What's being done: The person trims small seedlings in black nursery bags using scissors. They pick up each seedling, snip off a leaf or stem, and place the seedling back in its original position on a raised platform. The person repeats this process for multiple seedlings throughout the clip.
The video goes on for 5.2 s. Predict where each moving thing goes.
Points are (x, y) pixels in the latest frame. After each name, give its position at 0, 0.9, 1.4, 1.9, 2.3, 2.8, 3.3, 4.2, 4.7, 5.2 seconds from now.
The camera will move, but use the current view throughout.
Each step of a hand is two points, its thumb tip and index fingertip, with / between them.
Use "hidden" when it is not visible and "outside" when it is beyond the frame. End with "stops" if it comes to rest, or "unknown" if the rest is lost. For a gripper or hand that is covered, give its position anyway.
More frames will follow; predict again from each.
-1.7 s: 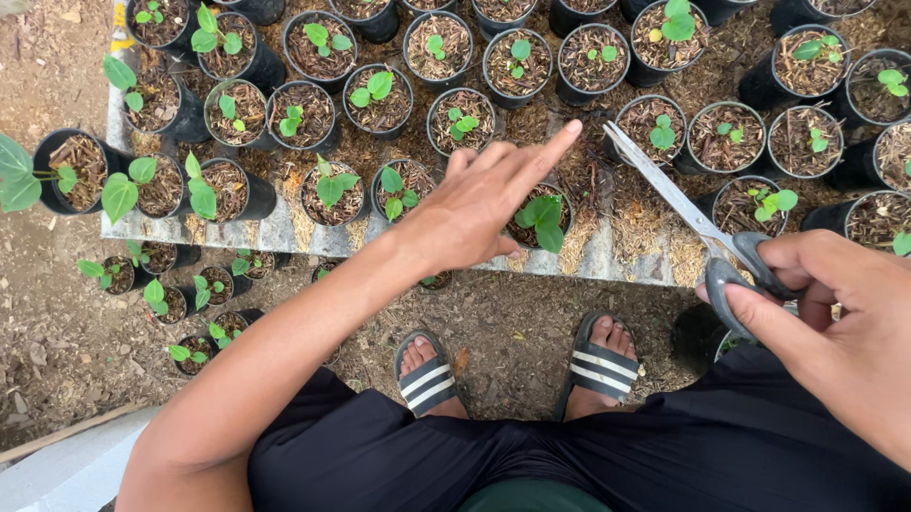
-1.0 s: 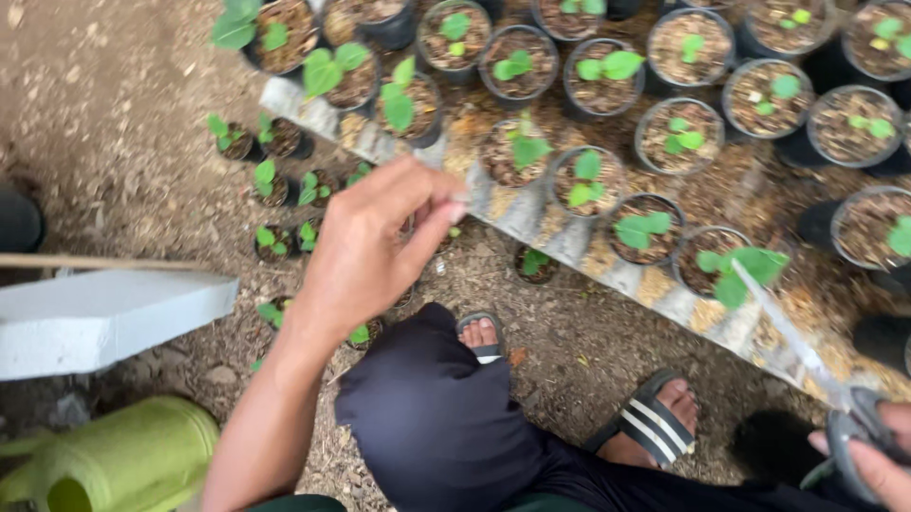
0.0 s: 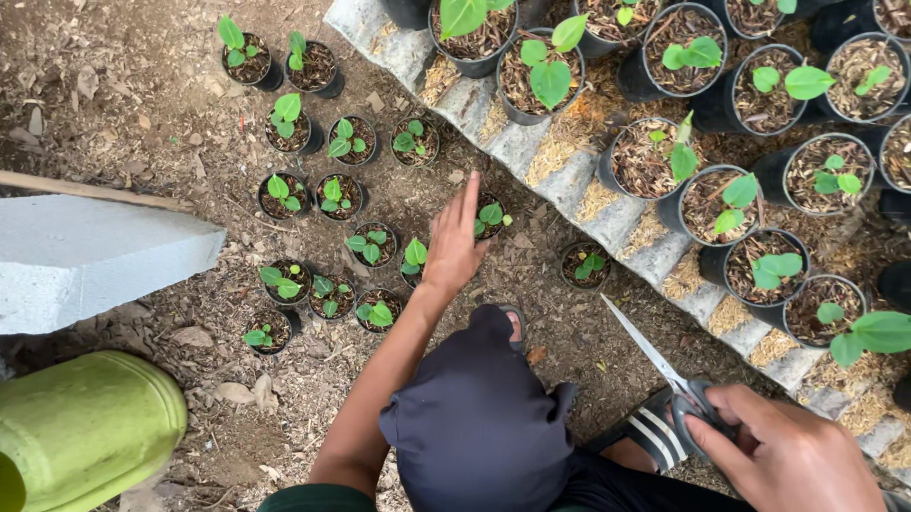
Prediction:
gray-handled scissors: (680, 387) (773, 398) (808, 381) (803, 366) (789, 363) (782, 380) (788, 397) (779, 392) (802, 390) (841, 434)
black pot with broad-leaved seedling: (487, 220) (717, 198) (755, 225) (748, 234) (733, 243) (724, 252) (716, 259) (718, 281) (723, 280) (755, 294)
left hand: (483, 246)/(468, 171) (752, 275)/(745, 98) (792, 292)/(802, 139) (775, 292)/(791, 150) (753, 301)/(776, 156) (733, 318)/(784, 173) (692, 331)/(775, 158) (683, 343)/(787, 168) (680, 339)/(788, 163) (711, 352)/(823, 213)
right hand: (700, 428)/(719, 408) (781, 456)/(790, 436) (816, 433)/(807, 434) (794, 413)/(803, 413) (785, 420)/(796, 416) (789, 441)/(784, 431) (803, 467)/(822, 467) (796, 453)/(819, 458) (820, 458)/(819, 453) (865, 493)/(882, 476)

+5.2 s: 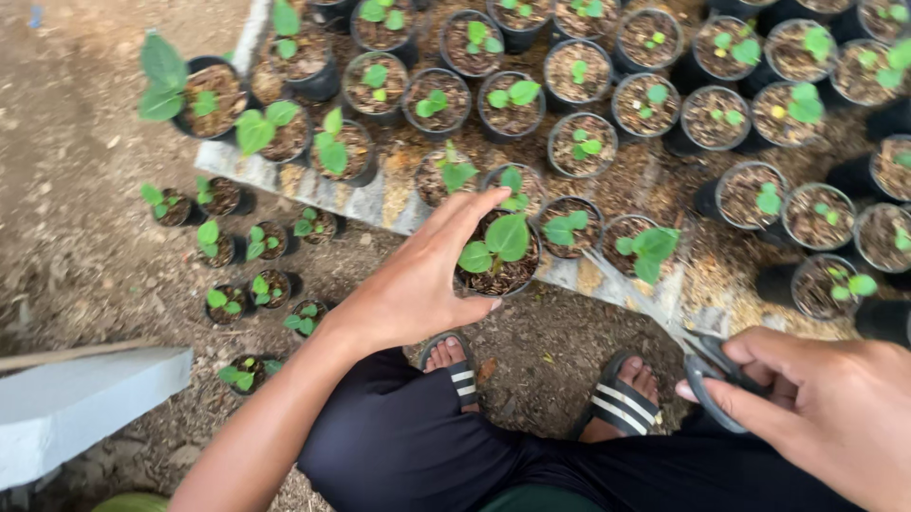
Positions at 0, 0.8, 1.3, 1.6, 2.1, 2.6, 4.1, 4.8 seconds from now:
gray-handled scissors: (683, 341) outside (899, 345) (899, 347) (863, 351) (861, 354) (556, 287) (473, 245)
black pot with broad-leaved seedling: (498, 255) (741, 265) (696, 263) (696, 266) (692, 265) (700, 258) stops
left hand: (493, 308)/(509, 184) (707, 311)/(762, 215) (665, 296)/(714, 227) (667, 300)/(713, 231) (664, 301)/(713, 221) (732, 267)/(765, 175) (162, 348)/(157, 345) (369, 347)/(305, 324)
right hand: (712, 385)/(725, 365) (908, 375)/outside (896, 403)/outside (892, 405)/outside (858, 407)/outside (861, 397)/(896, 399) (574, 313)/(578, 298) (493, 273)/(493, 264)

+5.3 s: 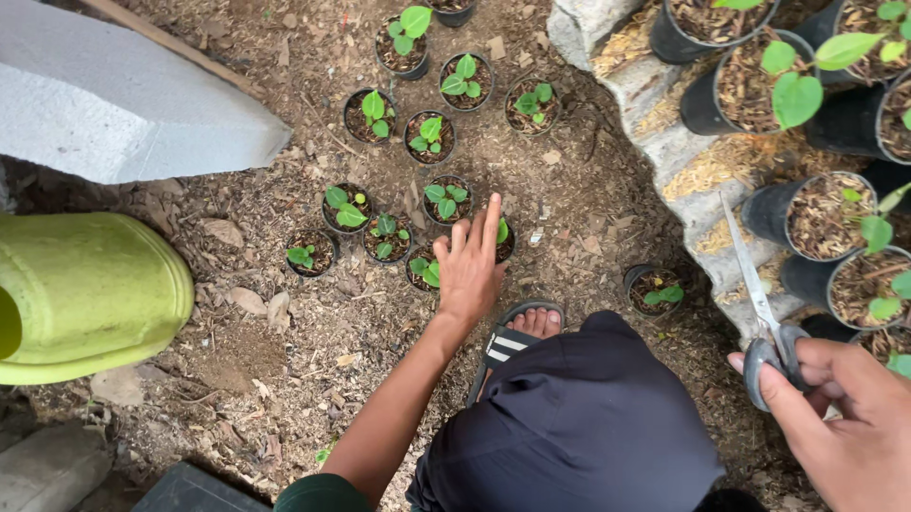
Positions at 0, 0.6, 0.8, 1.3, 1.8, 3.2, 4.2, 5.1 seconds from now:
gray-handled scissors: (764, 313) outside outside outside outside outside outside outside
black pot with two-leaved seedling: (494, 239) (619, 227) (763, 250) outside outside outside outside outside
left hand: (502, 271)/(492, 195) (622, 270)/(586, 97) (745, 302)/(779, 70) outside outside outside outside outside
right hand: (764, 367)/(779, 357) (859, 478)/(881, 465) outside outside outside outside outside outside

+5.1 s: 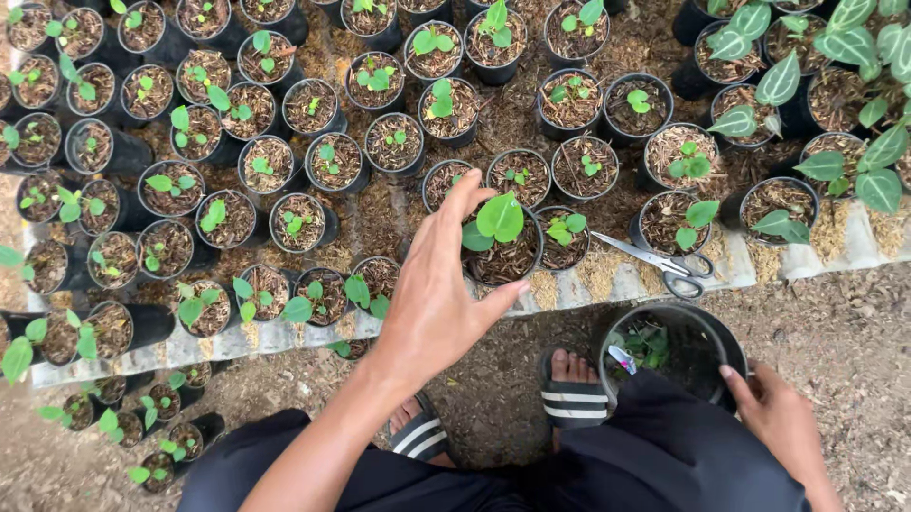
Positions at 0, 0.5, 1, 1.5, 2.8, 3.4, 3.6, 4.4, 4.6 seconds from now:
black pot with two-leaved seedling: (500, 245) (431, 262) (416, 266) (429, 260) (507, 353) (517, 348) (516, 330) (515, 259) (511, 262)
black plastic bucket: (669, 360) (690, 367) stops
left hand: (521, 290)/(467, 167) (464, 301)/(386, 190) (453, 304)/(369, 198) (461, 297)/(382, 186) (528, 393)/(484, 283) (535, 387)/(496, 284) (539, 365)/(491, 264) (538, 300)/(488, 201) (530, 299)/(491, 218)
right hand: (729, 370)/(748, 374) (844, 373)/(874, 369) (669, 301)/(683, 291) (650, 245)/(659, 241) (595, 250)/(590, 272) (592, 243)/(586, 272) (600, 249)/(590, 274) (654, 274)/(640, 299) (649, 275)/(634, 301)

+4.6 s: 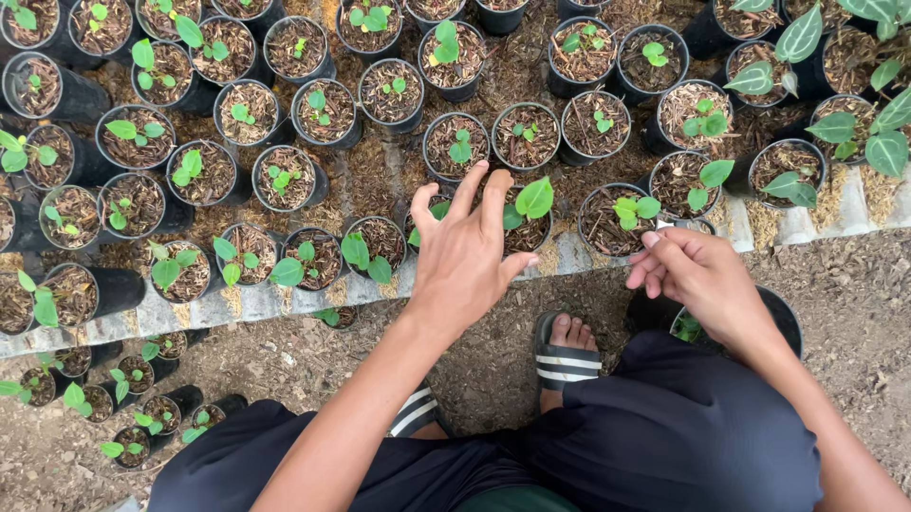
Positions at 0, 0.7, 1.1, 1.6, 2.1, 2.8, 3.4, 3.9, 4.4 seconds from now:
left hand: (535, 260)/(499, 173) (521, 261)/(490, 169) (526, 253)/(491, 168) (520, 265)/(498, 148) (456, 283)/(460, 258) (499, 298)/(497, 253) (491, 303)/(488, 262) (487, 292)/(488, 282) (331, 328)/(327, 320)
right hand: (652, 239)/(635, 265) (647, 240)/(633, 267) (656, 236)/(641, 258) (652, 235)/(637, 258) (634, 233)/(618, 259) (630, 223)/(609, 245) (634, 252)/(620, 272) (709, 251)/(715, 252) unknown

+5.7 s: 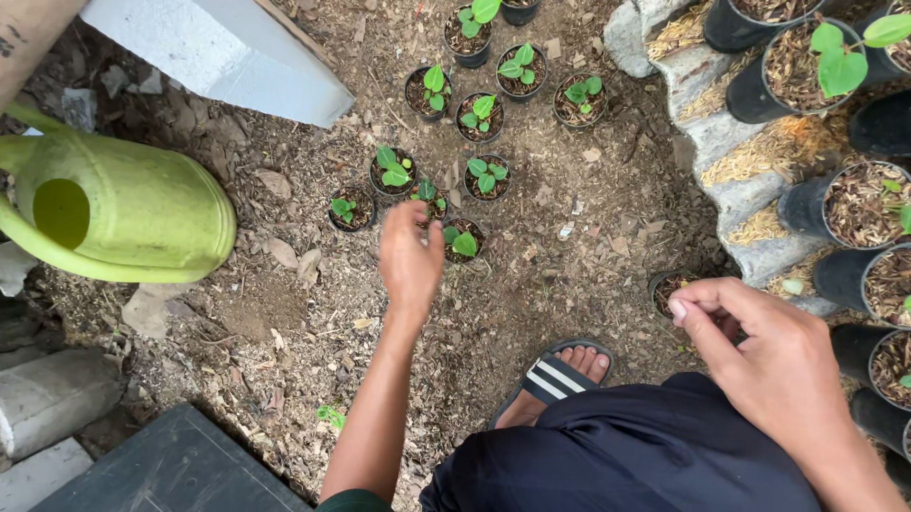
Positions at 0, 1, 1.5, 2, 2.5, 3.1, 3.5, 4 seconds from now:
black pot with three-leaved seedling: (393, 172) (397, 172) (495, 171) (838, 282) outside outside outside outside
left hand: (433, 226)/(422, 207) (400, 205)/(386, 113) (494, 214)/(477, 83) (781, 333)/outside outside outside outside outside
right hand: (680, 309)/(684, 291) (658, 298)/(662, 287) (635, 271)/(635, 258) (843, 351)/(865, 339) outside outside outside outside

